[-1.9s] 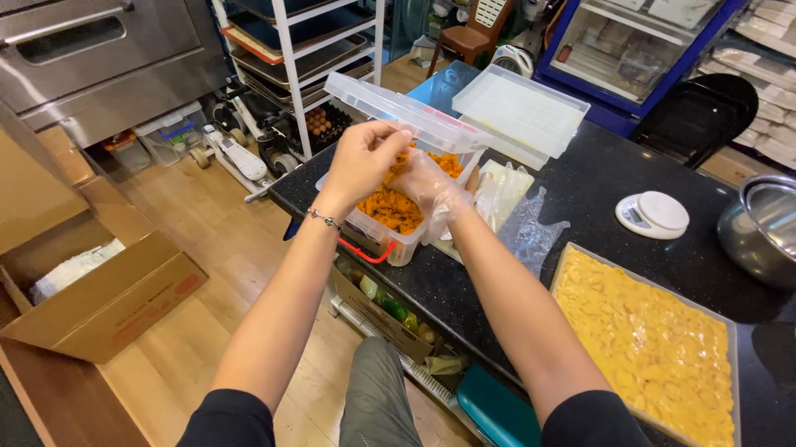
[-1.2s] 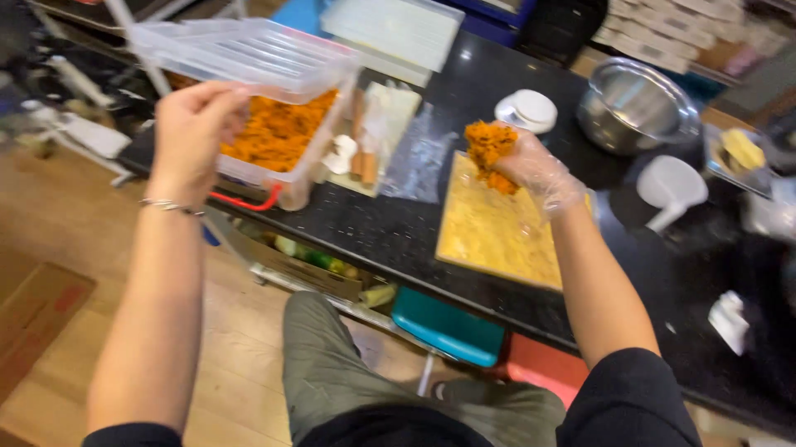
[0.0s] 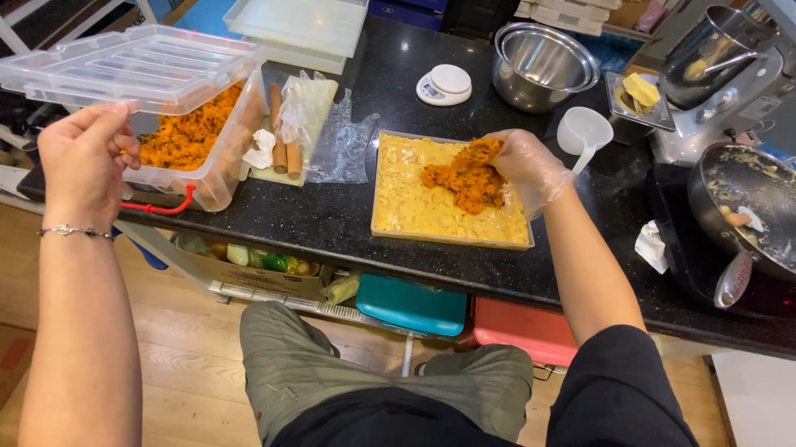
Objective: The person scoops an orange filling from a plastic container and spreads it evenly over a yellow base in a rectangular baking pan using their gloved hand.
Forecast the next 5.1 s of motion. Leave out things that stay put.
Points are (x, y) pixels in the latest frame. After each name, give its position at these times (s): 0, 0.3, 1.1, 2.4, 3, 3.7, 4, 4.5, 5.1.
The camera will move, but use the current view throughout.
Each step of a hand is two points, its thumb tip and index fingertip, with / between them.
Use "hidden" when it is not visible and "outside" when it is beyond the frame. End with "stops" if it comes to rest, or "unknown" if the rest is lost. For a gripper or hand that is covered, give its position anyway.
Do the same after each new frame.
clear plastic container lid: (134, 67) (130, 66) (132, 64) (129, 70) (145, 87) (179, 116) (188, 103) (159, 88) (177, 89)
left hand: (127, 108)/(136, 108) (126, 104)/(136, 105) (125, 102)/(135, 101) (133, 89)/(140, 106) (144, 152)/(154, 177) (177, 163)/(135, 214) (177, 152)/(155, 186) (115, 141)/(116, 168) (393, 188)/(385, 202)
right hand: (483, 158)/(462, 154) (487, 142)/(479, 137) (493, 146)/(482, 139) (186, 147)/(196, 144) (234, 188)/(214, 141) (475, 173)/(480, 152) (467, 175)/(470, 157) (456, 171)/(458, 154) (461, 157)/(461, 131)

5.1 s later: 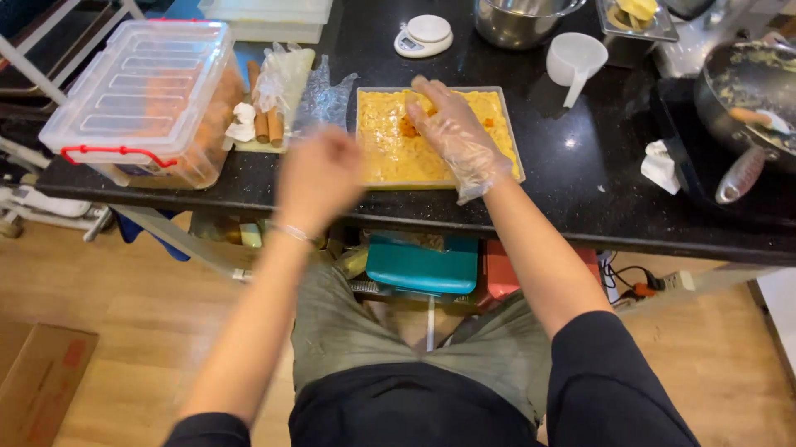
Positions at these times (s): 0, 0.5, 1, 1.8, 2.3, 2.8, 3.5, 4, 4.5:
rectangular baking pan with yellow base: (435, 137) (435, 137) (430, 138) (462, 148) (476, 161) stops
handful of orange filling: (413, 124) (413, 124) (413, 124) (413, 124) (450, 150) (494, 163) stops
left hand: (347, 147)/(345, 163) (477, 198)/(466, 214) (358, 153)/(346, 144) (384, 170)/(384, 154) (389, 165)/(385, 153) (391, 184)/(394, 175) (414, 195)/(409, 186) (405, 201)/(396, 197) (389, 207)/(383, 195)
right hand: (407, 104)/(414, 80) (491, 106)/(469, 70) (478, 111)/(488, 106) (512, 131)/(524, 123) (442, 152)/(441, 147) (412, 166)/(405, 159) (441, 159)/(438, 152) (409, 188)/(419, 182) (400, 182)/(410, 182)

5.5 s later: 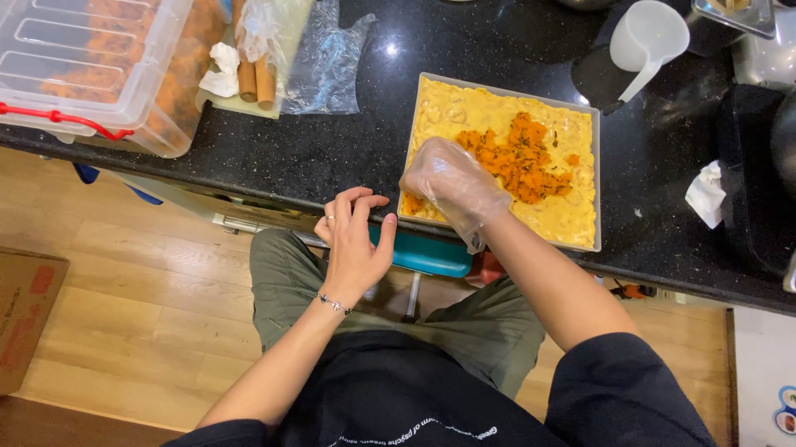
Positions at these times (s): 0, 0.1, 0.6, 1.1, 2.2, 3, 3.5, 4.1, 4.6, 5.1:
right hand: (410, 186)/(421, 198) (416, 186)/(425, 197) (417, 193)/(422, 198) (416, 214)/(429, 209) (415, 185)/(422, 186) (412, 188)/(419, 189) (423, 206)/(421, 200) (404, 207)/(414, 201) (417, 201)/(416, 201) (413, 215)/(409, 213)

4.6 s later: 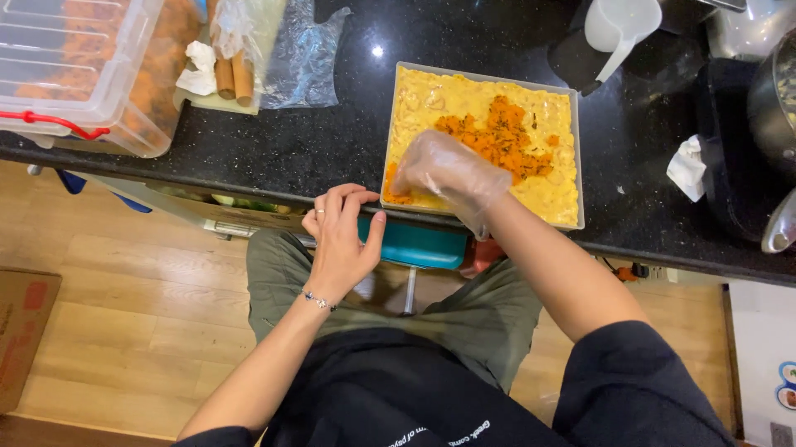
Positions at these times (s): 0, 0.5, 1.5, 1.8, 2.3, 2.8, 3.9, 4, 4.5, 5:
left hand: (380, 215)/(377, 203) (376, 212)/(372, 201) (379, 217)/(384, 204) (379, 217)/(387, 206) (381, 210)/(391, 196) (401, 222)/(391, 191) (383, 234)/(396, 201) (383, 227)/(396, 199) (379, 220)/(392, 194) (381, 223)/(401, 204)
right hand: (398, 189)/(397, 190) (395, 203)/(391, 202) (393, 204)/(400, 198) (392, 198)/(404, 195) (396, 198)/(410, 198) (394, 182)/(404, 181) (397, 193)/(403, 190) (402, 187)/(402, 183) (452, 195)/(447, 188) (422, 195)/(425, 199)

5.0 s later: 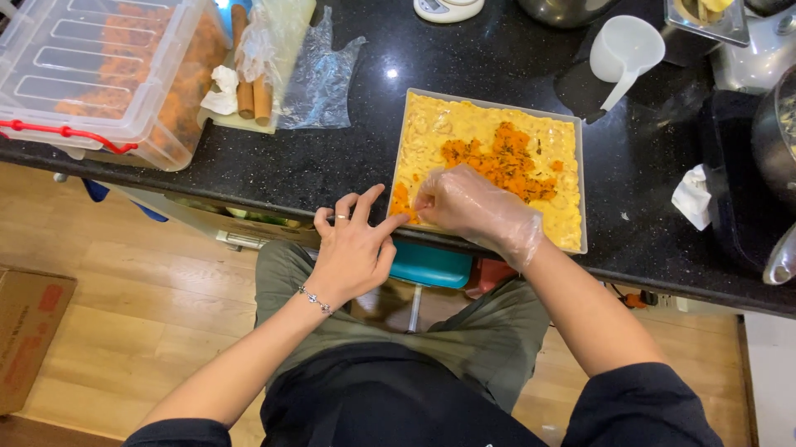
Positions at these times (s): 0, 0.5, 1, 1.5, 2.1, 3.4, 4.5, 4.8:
left hand: (385, 240)/(405, 222) (391, 237)/(409, 217) (388, 236)/(403, 220) (396, 234)/(409, 216) (395, 235)/(406, 220) (398, 220)/(408, 198) stops
right hand: (425, 214)/(428, 218) (419, 212)/(423, 210) (414, 215)/(423, 211) (416, 215)/(424, 217) (412, 212)/(419, 211) (437, 187)/(440, 183) (429, 197)/(439, 181) (413, 202)/(422, 193)

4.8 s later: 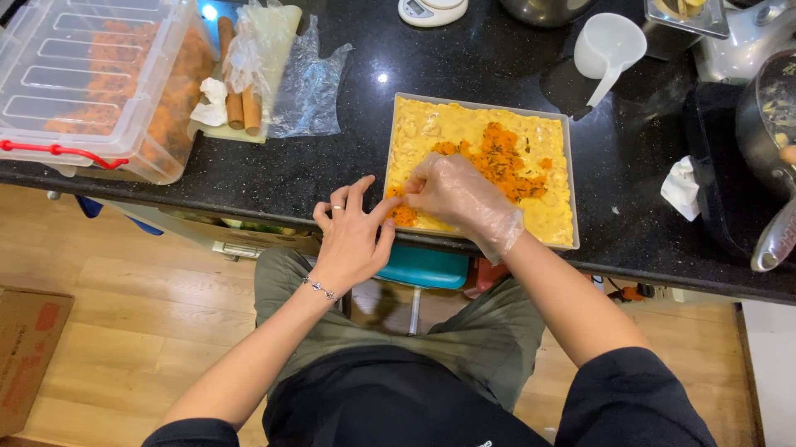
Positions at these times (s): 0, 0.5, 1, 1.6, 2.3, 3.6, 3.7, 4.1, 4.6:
left hand: (388, 222)/(398, 204) (388, 214)/(398, 193) (396, 224)/(404, 211) (390, 213)/(396, 201) (392, 213)/(391, 190) (384, 209)/(393, 187) (386, 209)/(394, 188) (385, 212)/(396, 186) (389, 224)/(404, 207)
right hand: (406, 205)/(415, 195) (408, 204)/(418, 206) (408, 196)/(414, 193) (408, 201)/(420, 202) (400, 185)/(405, 190) (401, 188)/(407, 190) (402, 185)/(408, 184) (426, 199)/(430, 200) (413, 193)/(418, 192)

